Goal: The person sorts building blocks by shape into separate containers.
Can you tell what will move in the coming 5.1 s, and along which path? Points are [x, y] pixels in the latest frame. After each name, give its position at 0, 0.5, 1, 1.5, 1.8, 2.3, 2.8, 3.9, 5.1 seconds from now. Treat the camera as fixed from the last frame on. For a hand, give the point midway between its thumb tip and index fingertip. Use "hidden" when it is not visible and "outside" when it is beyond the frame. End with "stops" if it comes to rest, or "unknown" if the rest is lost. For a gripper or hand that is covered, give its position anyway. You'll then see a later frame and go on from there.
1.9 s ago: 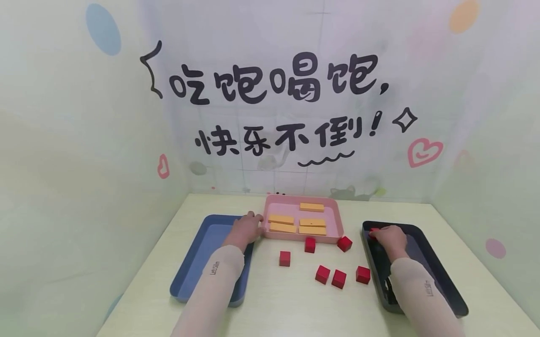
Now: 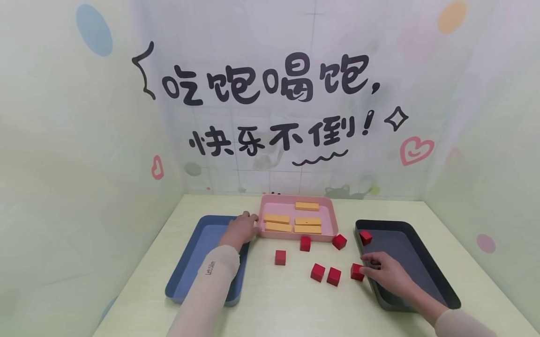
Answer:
red cube: [357, 272] [358, 272] [358, 272] [358, 269] [359, 264] [370, 251] [380, 246] [370, 243] [371, 243]
right hand: [352, 264] [349, 271] [349, 271] [349, 269] [351, 265] [362, 250] [372, 245] [366, 238] [328, 265]

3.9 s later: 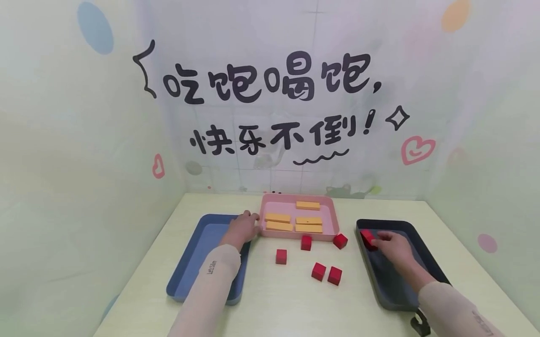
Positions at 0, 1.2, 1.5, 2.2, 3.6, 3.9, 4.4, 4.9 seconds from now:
red cube: [335, 275] [335, 275] [335, 275] [335, 276] [342, 262] [351, 256] [361, 249] [377, 242]
right hand: [367, 237] [329, 264] [328, 270] [328, 275] [336, 260] [343, 254] [355, 245] [369, 241]

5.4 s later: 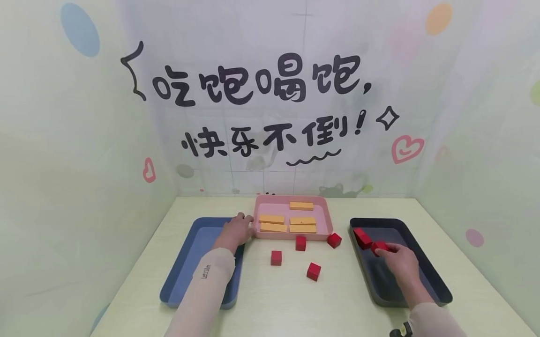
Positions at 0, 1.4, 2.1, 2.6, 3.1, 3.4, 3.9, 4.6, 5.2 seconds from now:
red cube: [314, 271] [314, 271] [314, 271] [314, 271] [314, 271] [314, 271] [314, 272] [315, 269] [324, 258]
right hand: [373, 247] [368, 248] [360, 235] [330, 240] [316, 258] [312, 264] [308, 269] [308, 268] [317, 257]

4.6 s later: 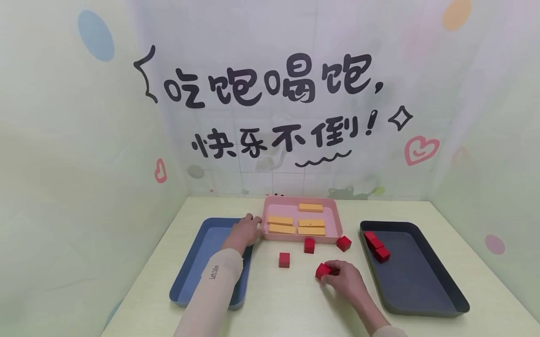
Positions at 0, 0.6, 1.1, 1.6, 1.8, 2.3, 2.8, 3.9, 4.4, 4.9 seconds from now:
red cube: [323, 272] [332, 262] [344, 252] [363, 245] [371, 243] [387, 250] [392, 257] [386, 267] stops
right hand: [316, 271] [326, 260] [337, 251] [358, 243] [365, 242] [381, 249] [386, 256] [385, 260] [382, 250] [357, 241]

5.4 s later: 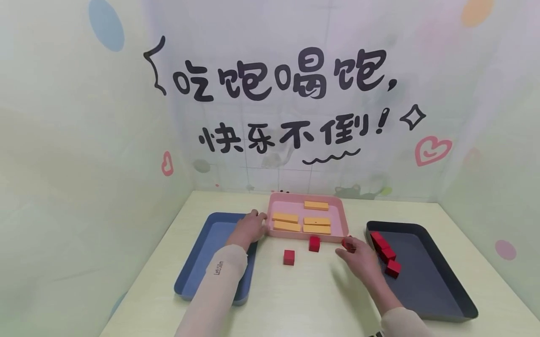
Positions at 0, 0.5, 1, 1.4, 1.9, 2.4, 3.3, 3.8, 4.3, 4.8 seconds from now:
red cube: [289, 257] [289, 257] [289, 257] [289, 257] [287, 258] [302, 246] [367, 215] [393, 217] [398, 225] [395, 233]
right hand: [331, 245] [299, 253] [283, 253] [280, 257] [278, 260] [291, 247] [356, 213] [384, 215] [391, 224] [388, 233]

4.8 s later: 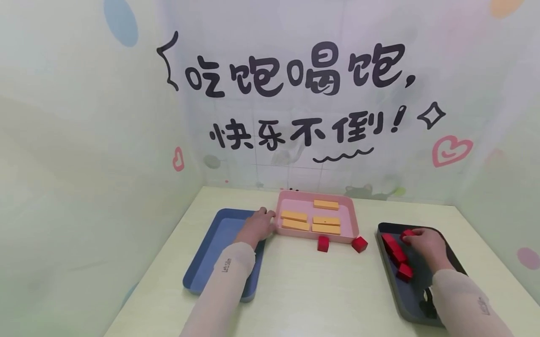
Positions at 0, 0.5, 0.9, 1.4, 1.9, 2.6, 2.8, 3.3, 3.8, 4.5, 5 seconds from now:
red cube: [323, 243] [323, 243] [323, 243] [323, 243] [323, 243] [318, 244] [318, 243] [315, 246] [316, 242] [347, 224] [373, 218]
right hand: [401, 235] [399, 231] [389, 222] [351, 218] [323, 237] [311, 244] [312, 241] [306, 244] [308, 241] [341, 223] [367, 216]

